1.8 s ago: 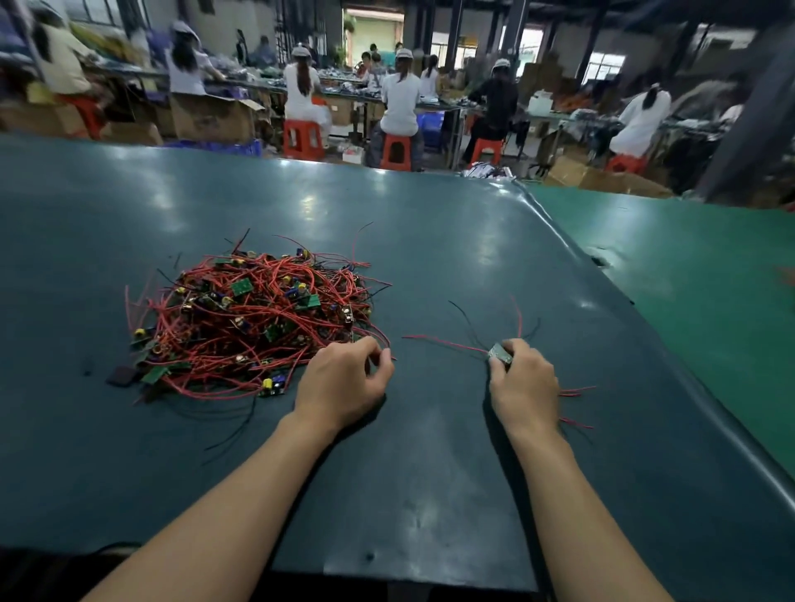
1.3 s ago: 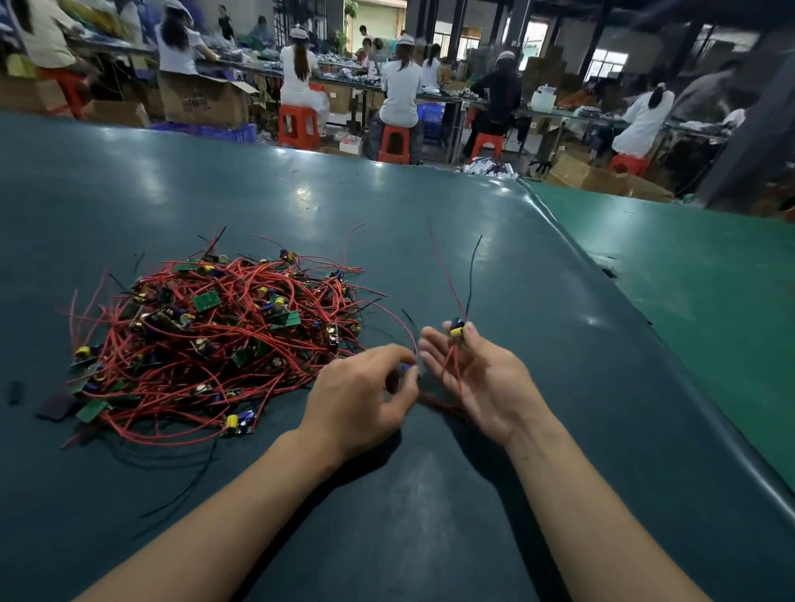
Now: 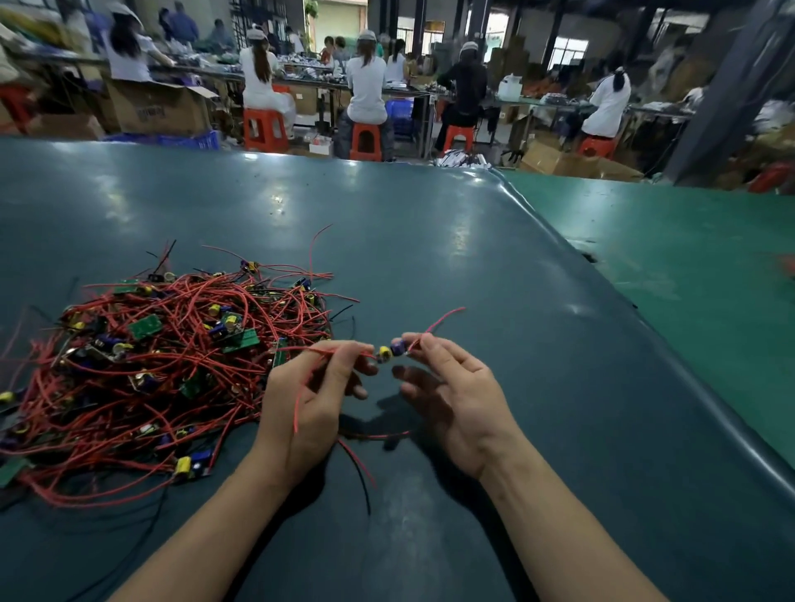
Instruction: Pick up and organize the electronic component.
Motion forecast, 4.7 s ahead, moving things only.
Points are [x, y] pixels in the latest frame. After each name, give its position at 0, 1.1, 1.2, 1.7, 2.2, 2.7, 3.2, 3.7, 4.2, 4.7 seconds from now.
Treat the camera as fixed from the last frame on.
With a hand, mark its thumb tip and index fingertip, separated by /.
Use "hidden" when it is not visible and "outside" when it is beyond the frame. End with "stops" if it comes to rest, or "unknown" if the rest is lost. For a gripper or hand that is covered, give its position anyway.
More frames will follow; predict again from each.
small circuit board with red and black wires: [390, 350] [374, 361] [375, 361] [379, 360] [381, 363] [380, 371] [357, 361] [357, 426] [378, 403] [373, 410]
left hand: [353, 341]/[371, 346] [377, 366]/[376, 359] [378, 367]/[377, 360] [379, 369]/[378, 361] [383, 375]/[382, 359] [386, 380]/[380, 374] [364, 371]/[375, 354] [395, 400]/[385, 442] [396, 381]/[405, 415] [387, 401]/[402, 433]
right hand: [416, 345]/[400, 341] [435, 333]/[433, 345] [448, 330]/[444, 344] [490, 324]/[483, 331] [408, 363]/[395, 367] [466, 334]/[464, 337] [509, 317]/[499, 328] [374, 381]/[352, 385] [388, 364]/[373, 374] [441, 332]/[429, 345]

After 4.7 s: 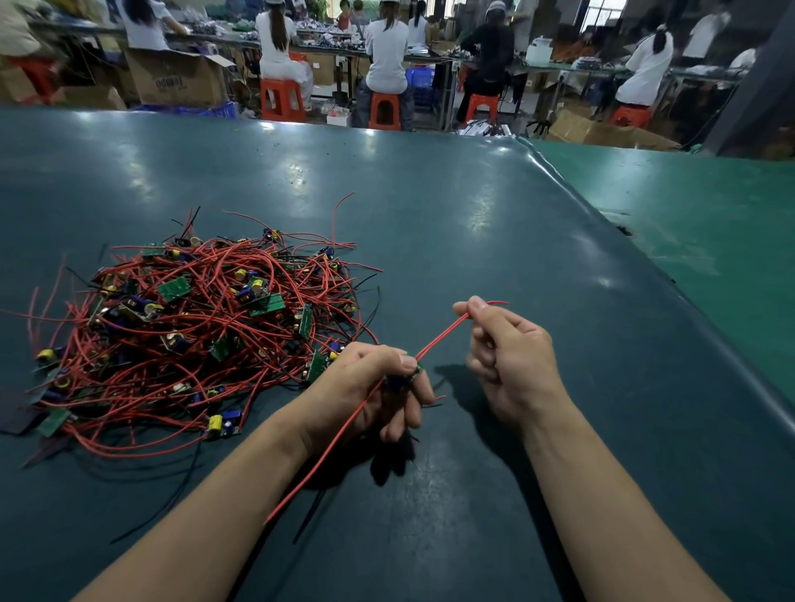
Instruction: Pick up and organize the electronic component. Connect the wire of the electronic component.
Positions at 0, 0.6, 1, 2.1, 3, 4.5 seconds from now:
small circuit board with red and black wires: [400, 377] [401, 387] [409, 372] [414, 332] [600, 360] [600, 360]
small circuit board with red and black wires: [317, 366] [317, 366] [317, 366] [317, 366] hidden [417, 331]
left hand: [417, 366]/[432, 399] [420, 373]/[433, 406] [422, 348]/[441, 376] [394, 313]/[431, 327] [356, 384]/[368, 370] [409, 324]/[415, 322]
right hand: [471, 300]/[458, 313] [488, 302]/[477, 288] [427, 331]/[406, 343] [417, 333]/[416, 344] [546, 322]/[538, 317] [431, 314]/[425, 317]

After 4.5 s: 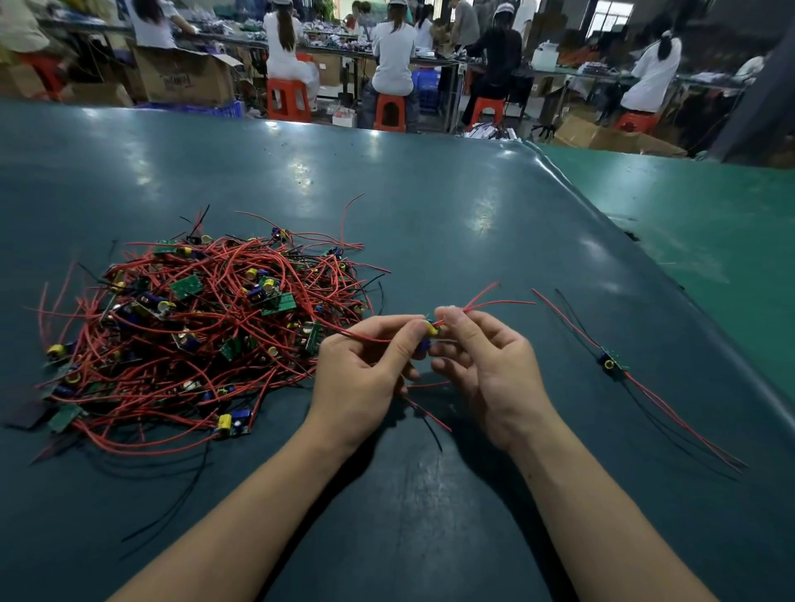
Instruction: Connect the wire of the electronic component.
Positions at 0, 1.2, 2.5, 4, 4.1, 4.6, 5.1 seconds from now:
small circuit board with red and black wires: [429, 333] [420, 333] [408, 337] [445, 355] [446, 358] [439, 352] [431, 336]
left hand: [421, 326]/[427, 323] [427, 326]/[419, 344] [399, 298]/[405, 326] [439, 347]/[441, 359] [447, 354]/[443, 365] [437, 350]/[444, 354] [424, 343]/[432, 322]
right hand: [443, 315]/[436, 318] [530, 293]/[519, 292] [448, 314]/[420, 331] [451, 313]/[422, 338] [442, 319]/[427, 341] [554, 292]/[520, 302] [424, 347]/[437, 353]

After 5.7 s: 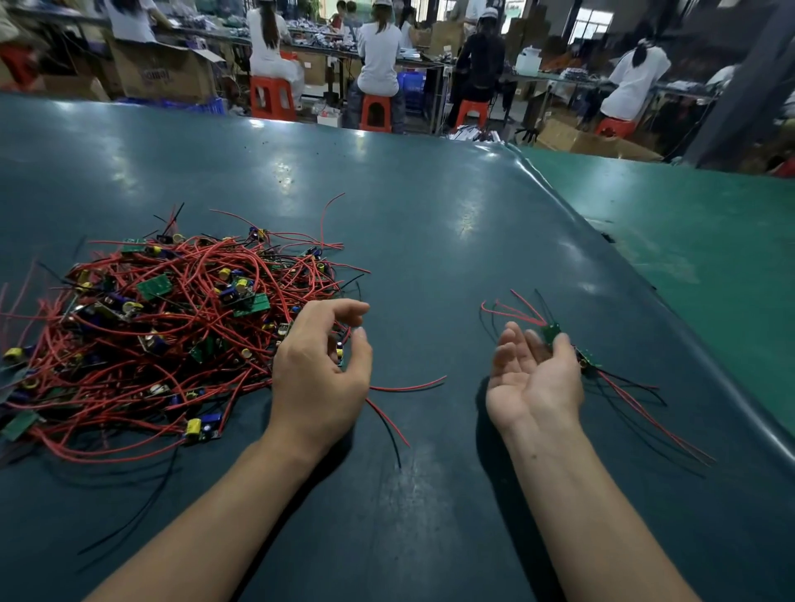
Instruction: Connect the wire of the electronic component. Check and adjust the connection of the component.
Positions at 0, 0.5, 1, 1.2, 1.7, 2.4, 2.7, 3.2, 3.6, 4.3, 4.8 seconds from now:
small circuit board with red and black wires: [553, 335] [561, 343] [569, 351] stops
small circuit board with red and black wires: [338, 351] [338, 351] [337, 350] [337, 349] [396, 349] [388, 336] [373, 325] [381, 328] [385, 329] [389, 333] [348, 338]
left hand: [357, 328]/[364, 308] [364, 333]/[369, 318] [330, 368]/[341, 348] [331, 355]/[336, 333] [378, 361]/[400, 330] [356, 300]/[365, 333] [395, 339]/[381, 334] [384, 324]/[386, 348] [402, 333]/[394, 356] [405, 340]/[395, 364] [369, 309]/[344, 322]
right hand: [554, 330]/[526, 335] [503, 321]/[495, 323] [476, 322]/[462, 319] [443, 325]/[428, 327] [409, 332]/[389, 335] [404, 334]/[416, 329] [413, 328]/[419, 323] [399, 347]/[388, 331] [420, 311]/[417, 321] [493, 305]/[502, 306] [424, 332]/[428, 322]

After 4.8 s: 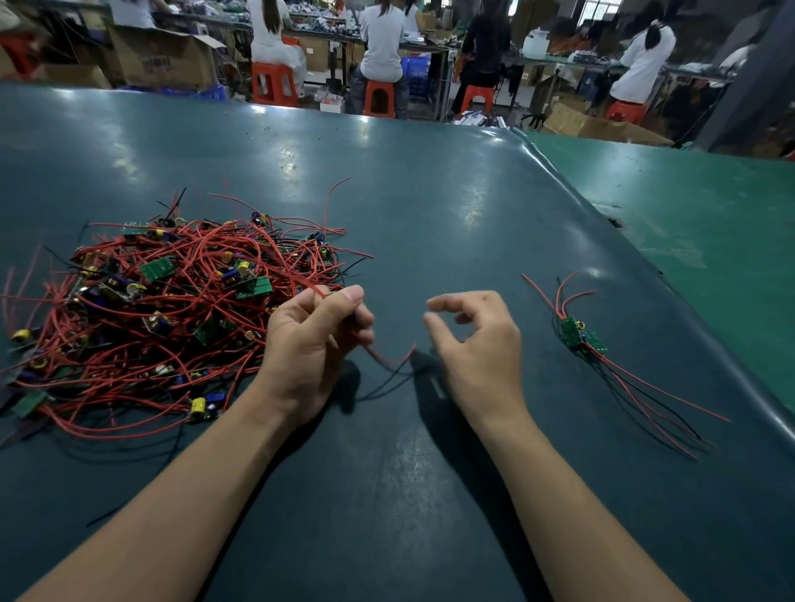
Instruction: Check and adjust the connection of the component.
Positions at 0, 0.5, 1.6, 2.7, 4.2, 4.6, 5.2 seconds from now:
small circuit board with red and black wires: [349, 318] [411, 333] [411, 343] [517, 263] [570, 336] stops
small circuit board with red and black wires: [294, 317] [294, 317] [294, 317] hidden hidden [411, 329] [377, 318]
left hand: [370, 290]/[345, 303] [411, 347]/[410, 332] [425, 334]/[409, 362] [341, 274]/[381, 287] [336, 318]/[336, 292] [396, 333]/[407, 306] [364, 297]/[373, 302]
right hand: [426, 314]/[429, 305] [413, 314]/[404, 312] [518, 276]/[489, 287] [506, 270]/[512, 273] [457, 300]/[447, 300] [416, 300]/[403, 298] [409, 320]/[411, 311]

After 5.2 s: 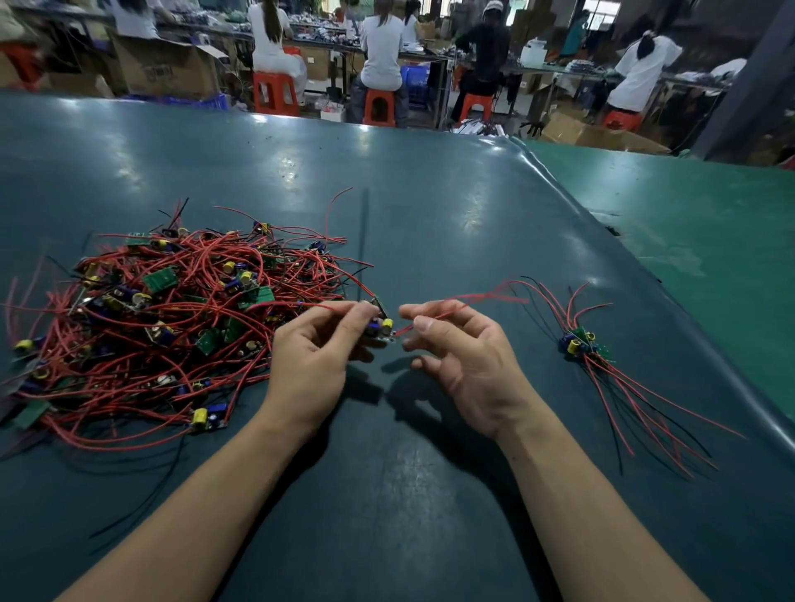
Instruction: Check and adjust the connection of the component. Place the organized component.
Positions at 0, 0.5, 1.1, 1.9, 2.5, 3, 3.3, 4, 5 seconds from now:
small circuit board with red and black wires: [379, 329] [374, 369] [388, 403] [386, 388] [388, 413] [390, 379] [385, 391] [394, 353] [382, 309]
left hand: [366, 307]/[374, 313] [383, 329]/[408, 321] [416, 360]/[426, 386] [408, 347]/[422, 374] [424, 377]/[427, 403] [403, 338]/[417, 362] [420, 353]/[425, 383] [398, 334]/[390, 326] [393, 336]/[374, 307]
right hand: [411, 331]/[413, 321] [399, 334]/[392, 321] [407, 343]/[406, 348] [437, 300]/[431, 304] [507, 289]/[509, 291] [410, 322]/[396, 327] [448, 296]/[444, 304] [412, 320]/[395, 338] [406, 327]/[390, 302]

